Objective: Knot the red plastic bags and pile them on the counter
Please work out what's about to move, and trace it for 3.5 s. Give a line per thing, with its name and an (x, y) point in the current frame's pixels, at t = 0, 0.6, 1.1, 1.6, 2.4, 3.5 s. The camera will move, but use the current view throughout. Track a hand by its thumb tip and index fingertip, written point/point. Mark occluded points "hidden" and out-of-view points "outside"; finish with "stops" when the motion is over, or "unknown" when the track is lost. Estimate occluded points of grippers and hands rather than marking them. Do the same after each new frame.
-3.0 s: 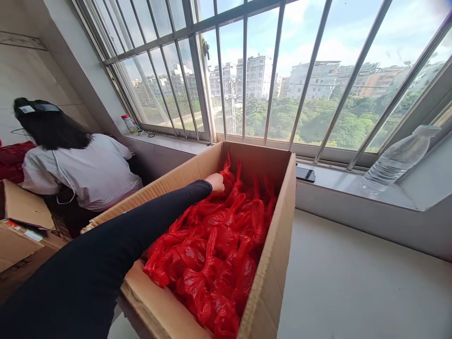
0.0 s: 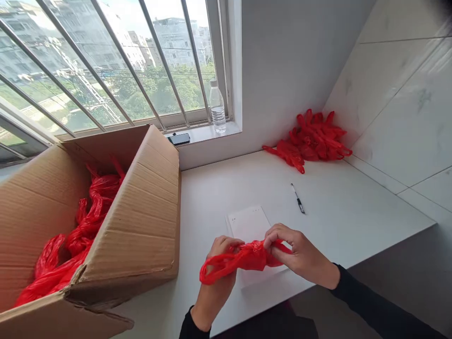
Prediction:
red plastic bag: (244, 258) (252, 273) (257, 272) (250, 266) (254, 266) (275, 250)
left hand: (237, 250)/(245, 244) (243, 268)/(244, 259) (251, 296)/(251, 291) (226, 262)/(229, 269) (238, 274)/(238, 262) (239, 269)/(230, 254)
right hand: (272, 246)/(268, 251) (263, 265)/(257, 253) (272, 308)/(268, 296) (269, 274)/(267, 278) (267, 266)/(265, 262) (311, 241)/(315, 233)

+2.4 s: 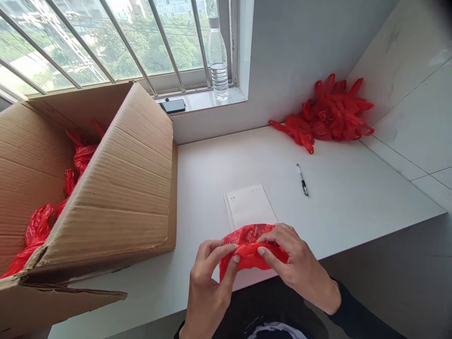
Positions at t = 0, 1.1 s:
red plastic bag: (250, 249) (279, 240)
left hand: (232, 255)/(233, 243) (234, 256)/(224, 239)
right hand: (264, 248)/(262, 244) (322, 230)/(328, 221)

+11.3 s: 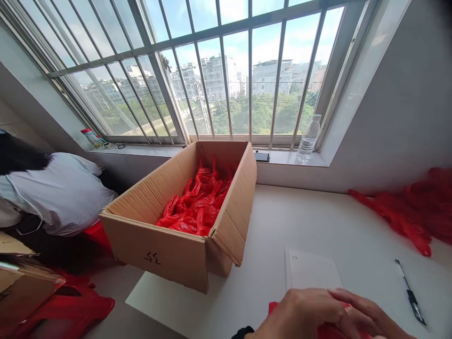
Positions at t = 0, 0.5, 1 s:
red plastic bag: (326, 326) (315, 327) (309, 328)

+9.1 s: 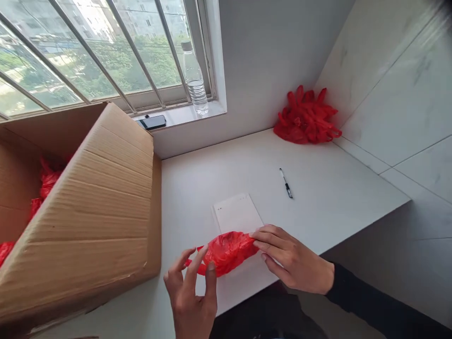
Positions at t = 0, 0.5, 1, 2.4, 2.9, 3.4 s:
red plastic bag: (226, 252) (232, 252) (237, 255) (243, 252) (250, 243) (247, 254)
left hand: (213, 263)/(212, 246) (235, 264)/(239, 264) (215, 260)/(214, 260) (226, 268)/(230, 264) (236, 264)/(243, 260) (211, 263)/(213, 259)
right hand: (272, 253)/(255, 245) (259, 256)/(253, 255) (277, 247)/(271, 244) (266, 251)/(262, 253) (260, 254)/(261, 255) (278, 250)/(275, 248)

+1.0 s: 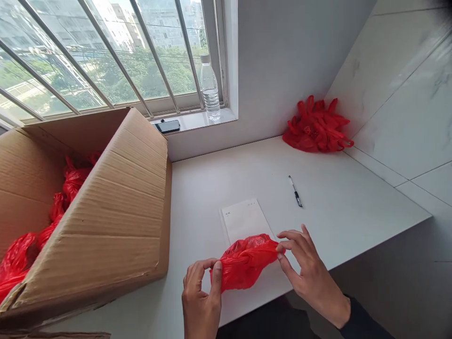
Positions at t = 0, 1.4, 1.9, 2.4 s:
red plastic bag: (244, 262) (250, 259) (258, 250) (254, 261)
left hand: (219, 266)/(218, 266) (231, 275)/(235, 271) (241, 271)/(248, 267) (215, 268)/(217, 265)
right hand: (283, 256)/(277, 252) (272, 260)/(267, 261) (266, 262)/(267, 263) (285, 259)/(281, 257)

